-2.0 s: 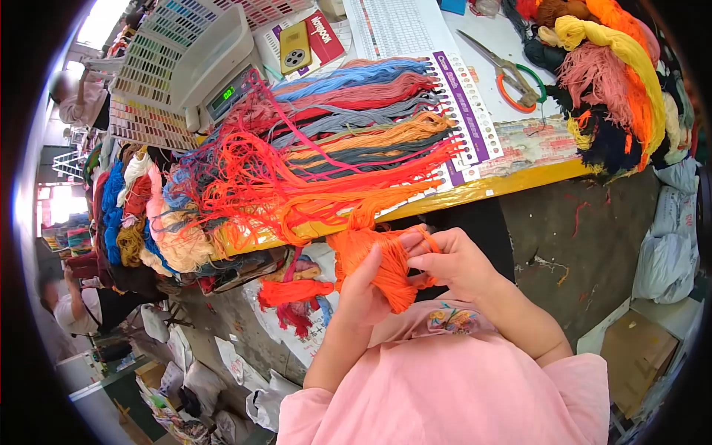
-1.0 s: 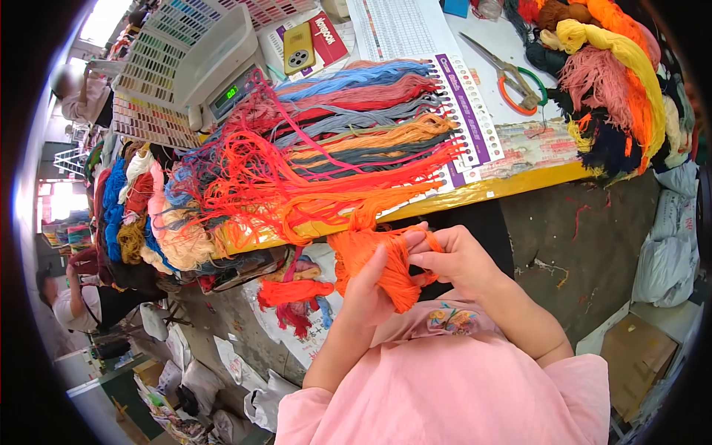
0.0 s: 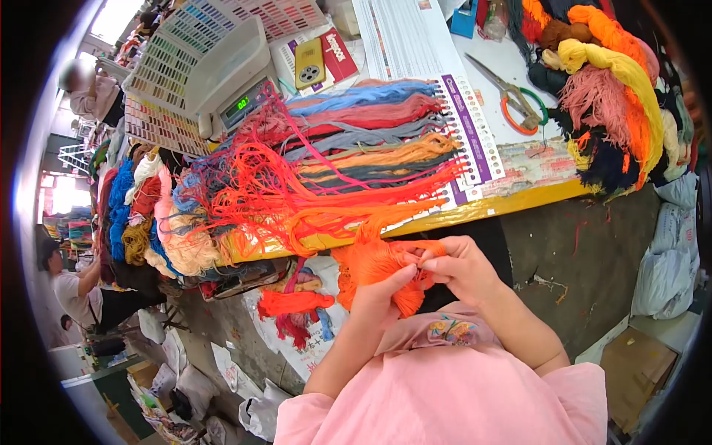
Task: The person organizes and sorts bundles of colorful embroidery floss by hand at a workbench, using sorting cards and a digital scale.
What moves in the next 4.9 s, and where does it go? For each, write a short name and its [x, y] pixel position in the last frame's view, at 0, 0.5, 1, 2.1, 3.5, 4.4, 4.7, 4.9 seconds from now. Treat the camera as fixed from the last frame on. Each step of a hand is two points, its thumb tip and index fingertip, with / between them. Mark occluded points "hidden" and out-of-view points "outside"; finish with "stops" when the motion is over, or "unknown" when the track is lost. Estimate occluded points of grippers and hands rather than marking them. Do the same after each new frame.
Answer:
orange floss skein: [376, 267] [369, 263] [288, 295] [408, 217] [418, 204] [365, 230] [396, 211] [371, 241]
length of orange floss strands: hidden [431, 279] [508, 158] [526, 136] [525, 154] [406, 198] [402, 193] [404, 210]
left hand: [407, 265]/[412, 254] [411, 267]/[406, 290] [226, 317]/[230, 310] [457, 202]/[460, 202] [458, 194]/[461, 192] [353, 189]/[350, 178] [440, 195]/[440, 197] [360, 209]/[366, 209]
right hand: [429, 263]/[419, 259] [453, 285]/[454, 283] [635, 83]/[636, 89] [478, 199]/[478, 189] [479, 184]/[474, 176] [463, 198]/[458, 191] [465, 195]/[459, 186] [457, 210]/[453, 195]

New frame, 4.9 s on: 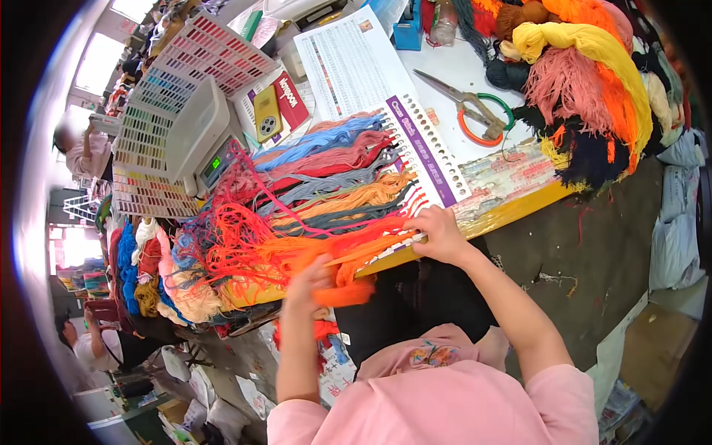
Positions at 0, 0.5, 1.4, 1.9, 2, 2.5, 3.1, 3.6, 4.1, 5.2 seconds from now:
orange floss skein: [337, 287] [269, 341] [301, 326] [305, 323] [305, 323] [310, 328] stops
length of orange floss strands: [367, 251] [344, 267] [344, 267] [344, 267] [344, 267] [344, 267] [344, 267] [344, 267] [344, 267] hidden
left hand: [321, 259]/[328, 257] [253, 327]/[262, 319] [324, 316]/[339, 305] [327, 314]/[344, 302] [327, 314]/[344, 303] [314, 317]/[348, 305] [311, 320]/[338, 308] [312, 322]/[345, 303] [315, 322]/[345, 305] [278, 300]/[280, 313]
right hand: [417, 245]/[411, 231] [408, 249]/[404, 232] [346, 318]/[340, 319] [347, 323]/[342, 323] [350, 319]/[345, 319] [343, 327]/[340, 328] [357, 318]/[351, 319] [339, 322]/[335, 322] [349, 316]/[344, 317] [394, 317]/[391, 324]

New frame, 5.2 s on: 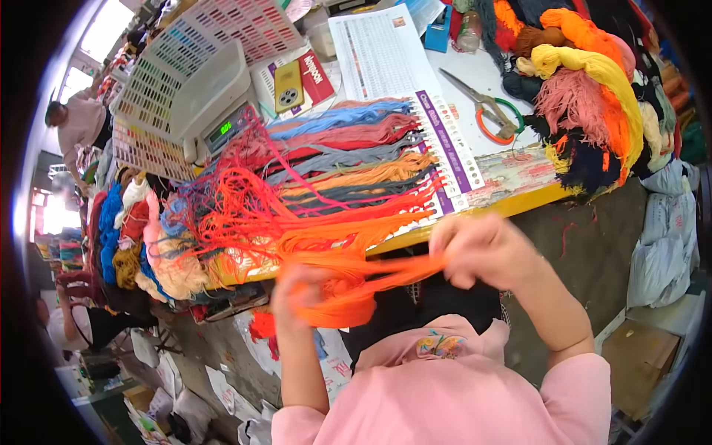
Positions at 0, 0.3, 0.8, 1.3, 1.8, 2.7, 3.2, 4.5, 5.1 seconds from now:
orange floss skein: [334, 300] [281, 317] [346, 259] [358, 247] [357, 249] [354, 241] [352, 238] [272, 278] [367, 316]
length of orange floss strands: [395, 270] [482, 181] [523, 121] [505, 135] [510, 138] [514, 152] [507, 156] [357, 225] hidden
left hand: [295, 265]/[297, 279] [220, 327]/[227, 322] [395, 199]/[404, 199] [449, 213]/[450, 216] [450, 216]/[454, 217] [458, 212]/[460, 206] [448, 206]/[454, 208] [257, 230]/[263, 229] [270, 402]/[287, 398]
right hand: [459, 260]/[454, 269] [587, 104]/[587, 111] [467, 151]/[465, 153] [465, 209]/[466, 203] [471, 214]/[467, 210] [474, 203]/[473, 193] [457, 211]/[459, 207] [452, 220]/[448, 206] [288, 370]/[259, 356]

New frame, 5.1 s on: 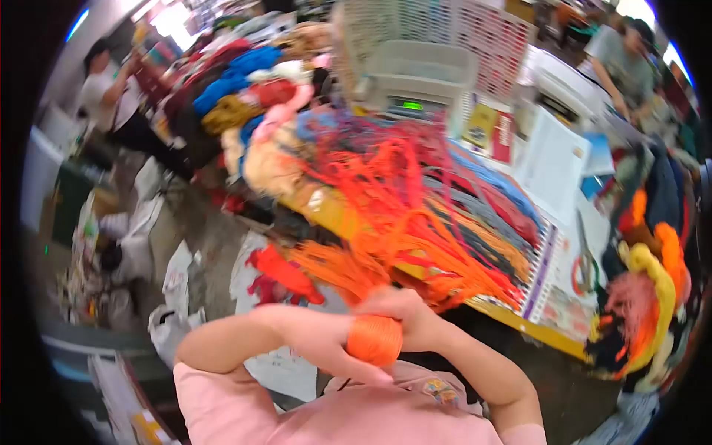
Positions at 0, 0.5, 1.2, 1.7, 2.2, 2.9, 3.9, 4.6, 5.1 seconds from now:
orange floss skein: [370, 332] [375, 332] [380, 336] [396, 329] [356, 337] [280, 275] stops
purple and white sorting cards with floss: [541, 273] [541, 273] [541, 273] [541, 273] [541, 273] [541, 273] [541, 273] [509, 249] [511, 202]
left hand: [376, 363]/[375, 365] [319, 343]/[326, 352] [300, 314]/[312, 317] [312, 313]/[321, 308] [232, 311]/[241, 302] [358, 279]/[360, 275] [473, 272]/[480, 275] [449, 317]/[447, 306] [320, 219]/[321, 207]
right hand: [376, 340]/[363, 311] [317, 334]/[314, 320] [322, 349]/[315, 342] [333, 308]/[333, 296] [327, 283]/[336, 282] [446, 305]/[448, 299] [554, 293]/[548, 293] [499, 263]/[491, 257] [490, 231]/[484, 228]

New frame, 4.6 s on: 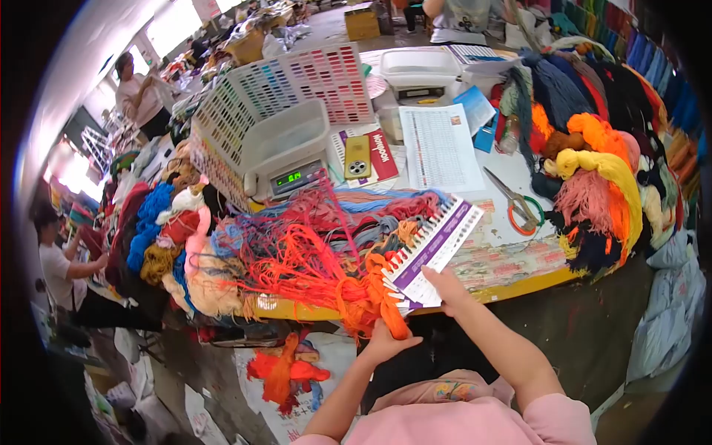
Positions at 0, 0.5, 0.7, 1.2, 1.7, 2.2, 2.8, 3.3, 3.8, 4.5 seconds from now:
purple and white sorting cards with floss: [434, 247] [405, 213] [407, 226] [340, 277] [341, 295] [354, 281] [337, 279] [337, 271] [348, 278] [360, 266]
left hand: [413, 334]/[408, 327] [267, 316]/[262, 307] [313, 321]/[313, 314] [345, 309]/[332, 294] [326, 314]/[336, 304] [345, 310]/[320, 296] [344, 297]/[333, 293] [348, 288]/[338, 289] [355, 315]/[322, 300] [374, 313]/[358, 291]
right hand: [424, 269]/[416, 267] [391, 254]/[388, 253] [389, 254]/[393, 259] [361, 329]/[361, 297] [355, 307]/[366, 265] [380, 284]/[377, 253] [361, 307]/[356, 276] [357, 320]/[351, 291] [388, 298]/[375, 275] [370, 293]/[379, 298]

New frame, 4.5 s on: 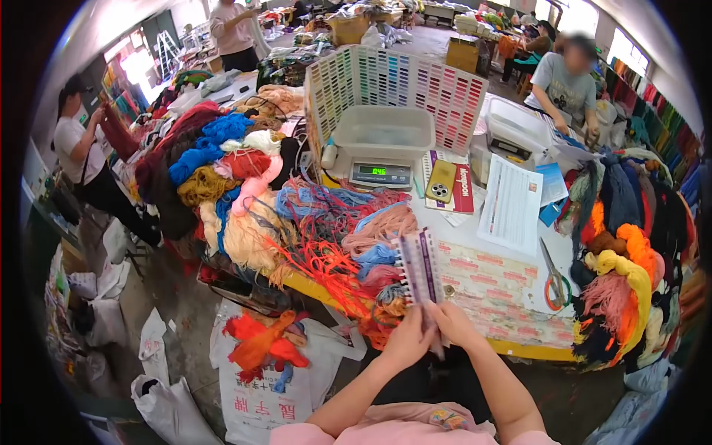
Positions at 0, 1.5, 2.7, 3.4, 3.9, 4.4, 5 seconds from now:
purple and white sorting cards with floss: [421, 280] [679, 250] [656, 187] [635, 206] [539, 283] [519, 306] [511, 297]
scissors with orange and green handles: [554, 278] [554, 278] [554, 278] [554, 278] [554, 278] [557, 277] [561, 264]
left hand: [426, 327]/[421, 302] [303, 327]/[316, 321] [417, 378]/[429, 365] [423, 385]/[435, 369] [521, 280]/[527, 256] [499, 317]/[501, 304] [500, 295]/[492, 294]

